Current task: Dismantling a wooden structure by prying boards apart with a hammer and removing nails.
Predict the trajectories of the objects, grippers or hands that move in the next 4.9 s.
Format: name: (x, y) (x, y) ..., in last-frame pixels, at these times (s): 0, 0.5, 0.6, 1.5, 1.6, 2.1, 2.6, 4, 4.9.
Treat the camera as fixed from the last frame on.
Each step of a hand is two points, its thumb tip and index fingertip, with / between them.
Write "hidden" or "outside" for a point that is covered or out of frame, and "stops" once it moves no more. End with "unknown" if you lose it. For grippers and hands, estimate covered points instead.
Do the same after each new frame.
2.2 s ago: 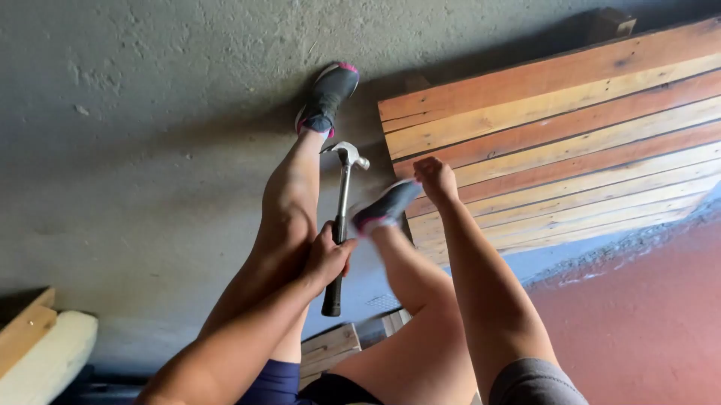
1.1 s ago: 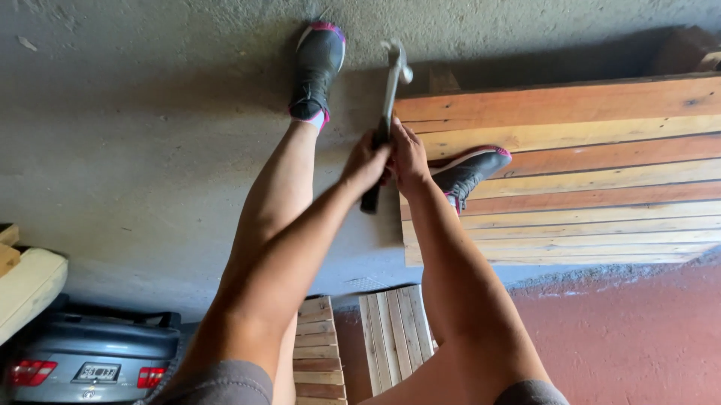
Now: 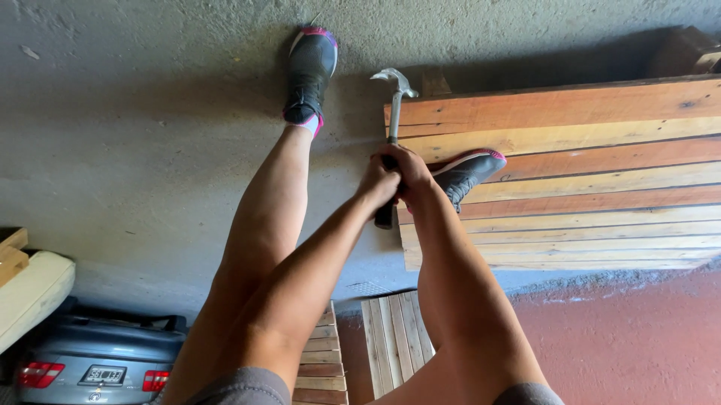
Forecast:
claw hammer with black grip: (392, 139) (409, 145) (418, 142) (420, 134) (422, 137) (432, 152) (428, 150) (427, 145) (425, 131)
left hand: (397, 169)/(400, 172) (411, 187)/(402, 177) (416, 185)/(404, 172) (428, 183)/(410, 172) (430, 188)/(413, 175) (444, 220)/(432, 203) (436, 171)/(431, 191) (443, 165)/(431, 166) (441, 151)/(431, 159)
right hand: (381, 150)/(379, 151) (390, 151)/(387, 156) (396, 148)/(392, 153) (410, 140)/(402, 153) (401, 150)/(405, 158) (417, 167)/(419, 172) (418, 185)/(416, 184) (431, 191)/(439, 181) (418, 178)/(433, 177)

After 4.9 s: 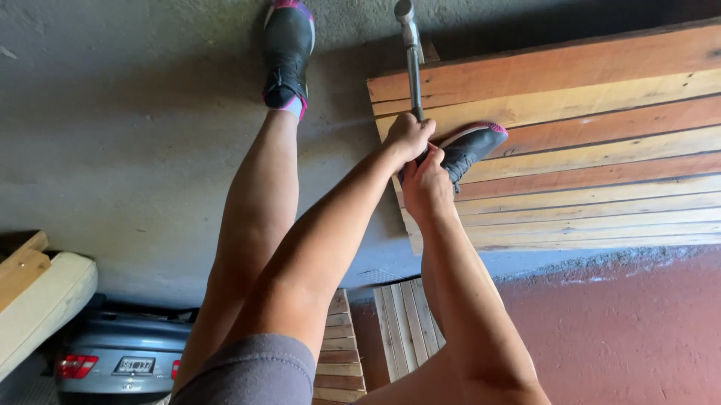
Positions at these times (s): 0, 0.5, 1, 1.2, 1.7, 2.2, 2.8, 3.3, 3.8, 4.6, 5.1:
claw hammer with black grip: (416, 105) (415, 104) (393, 117) (420, 125) (426, 95) (414, 112) (422, 113) (426, 92) (413, 126) (428, 88) (425, 90)
left hand: (435, 126)/(426, 136) (435, 127)/(423, 132) (401, 139)/(390, 141) (439, 139)/(429, 146) (439, 117)/(431, 120) (421, 136)/(411, 136) (434, 137)/(425, 142) (440, 116)/(424, 117) (419, 167)/(404, 158) (437, 140)/(429, 148) (437, 144)/(425, 148)
right hand: (410, 157)/(427, 156) (411, 159)/(425, 155) (386, 176)/(398, 167) (426, 173)/(439, 159) (423, 156)/(434, 139) (405, 168)/(411, 160) (417, 170)/(428, 159) (410, 153)/(430, 144) (401, 190)/(413, 187) (411, 168)/(426, 165) (403, 164)/(417, 163)

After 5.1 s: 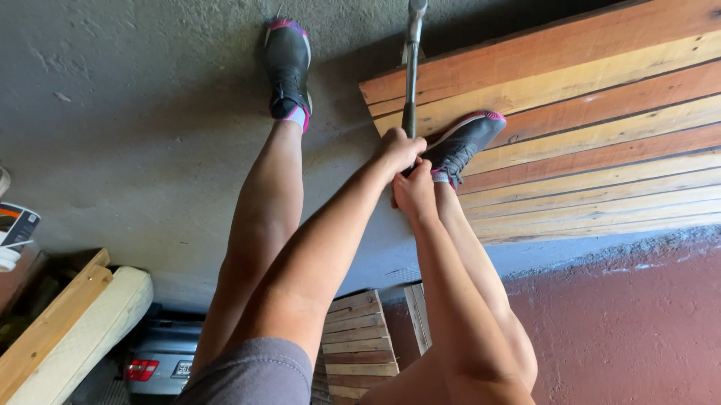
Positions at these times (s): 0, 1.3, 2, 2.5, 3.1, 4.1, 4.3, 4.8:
claw hammer with black grip: (410, 99) (407, 127) (405, 117) (394, 128) (396, 133) (329, 88) (324, 123) (354, 125)
reddish wooden plank with split end: (548, 48) (548, 48) (548, 48) (548, 48) (548, 48) (548, 48) (528, 65) (528, 83)
left hand: (426, 148)/(418, 152) (418, 154)/(399, 153) (414, 146)/(399, 163) (389, 170)/(381, 168) (391, 171)/(386, 166) (349, 125)/(357, 150) (343, 157)/(350, 185) (365, 155)/(361, 183)
right hand: (393, 169)/(409, 168) (383, 191)/(394, 181) (397, 208)/(410, 160) (382, 148)/(389, 152) (386, 153)/(393, 154) (526, 56)/(579, 8) (523, 57)/(585, 40) (531, 61)/(593, 59)

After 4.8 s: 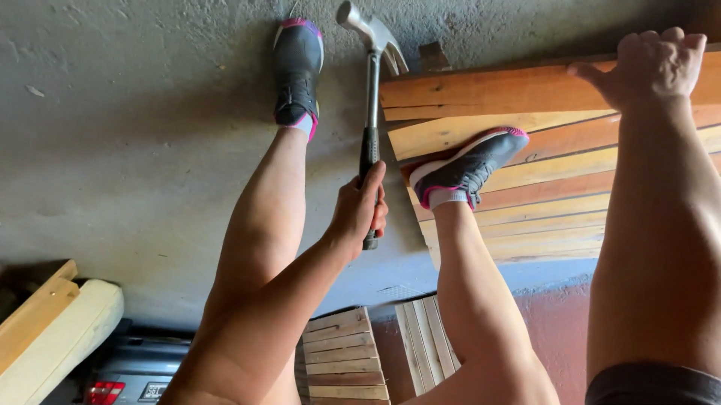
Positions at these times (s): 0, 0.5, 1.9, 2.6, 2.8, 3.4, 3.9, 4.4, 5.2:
claw hammer with black grip: (372, 126) (365, 119) outside (84, 394) (151, 393) outside outside outside outside
reddish wooden plank with split end: (575, 85) (623, 120) hidden outside outside hidden hidden hidden hidden
left hand: (384, 163)/(377, 195) (377, 155)/(369, 193) outside outside outside outside outside outside outside
right hand: (563, 64)/(629, 66) (569, 98)/(630, 95) unknown

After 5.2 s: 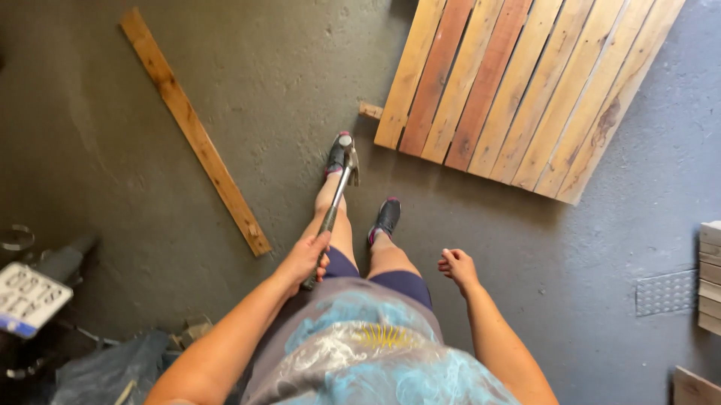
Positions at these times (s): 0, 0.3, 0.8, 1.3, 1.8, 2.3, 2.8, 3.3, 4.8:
claw hammer with black grip: (333, 209) (337, 166) (351, 159) (342, 163) (330, 150) (369, 94) (386, 73) (330, 158) (352, 112)
pallet of red and yellow boards: (524, 73) (524, 73) (524, 73) (444, 100) (488, 72) (591, 15) (613, 9) (530, 68) (449, 105)
left hand: (328, 231)/(328, 247) (341, 186)/(336, 196) (355, 178)/(349, 181) (348, 180)/(344, 182) (342, 178)/(337, 176) (386, 125)/(375, 121) (405, 113)/(394, 112) (347, 181)/(342, 181) (352, 126)/(347, 121)
right hand: (444, 247)/(442, 253) (406, 172)/(402, 180) (386, 150)/(381, 161) (399, 146)/(386, 151) (428, 146)/(408, 152) (483, 148)/(457, 158) (505, 140)/(478, 152) (443, 148)/(427, 156) (401, 135)/(393, 145)

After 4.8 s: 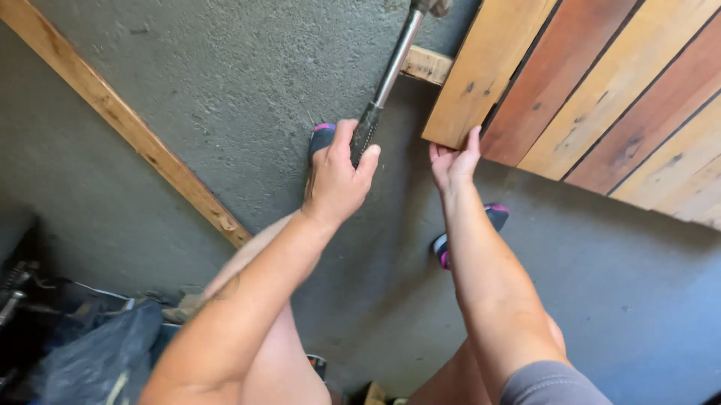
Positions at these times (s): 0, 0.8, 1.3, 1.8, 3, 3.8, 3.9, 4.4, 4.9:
claw hammer with black grip: (375, 106) (388, 128) (393, 153) (406, 158) (408, 186) (417, 179) (408, 182) (410, 174) (410, 173)
pallet of red and yellow boards: (636, 73) (718, 38) (708, 51) (708, 48) (706, 69) (708, 58) (703, 63) (702, 51) (708, 58)
left hand: (373, 148)/(362, 129) (387, 166)/(372, 151) (402, 183)/(384, 171) (410, 181)/(391, 169) (420, 208)/(406, 202) (428, 207)/(411, 195) (421, 203)/(406, 198) (423, 197)/(404, 188) (411, 193)/(398, 189)
right hand: (481, 120)/(457, 125) (474, 114)/(451, 114) (474, 116)/(449, 114) (475, 118)/(453, 115) (473, 130)/(454, 123) stops

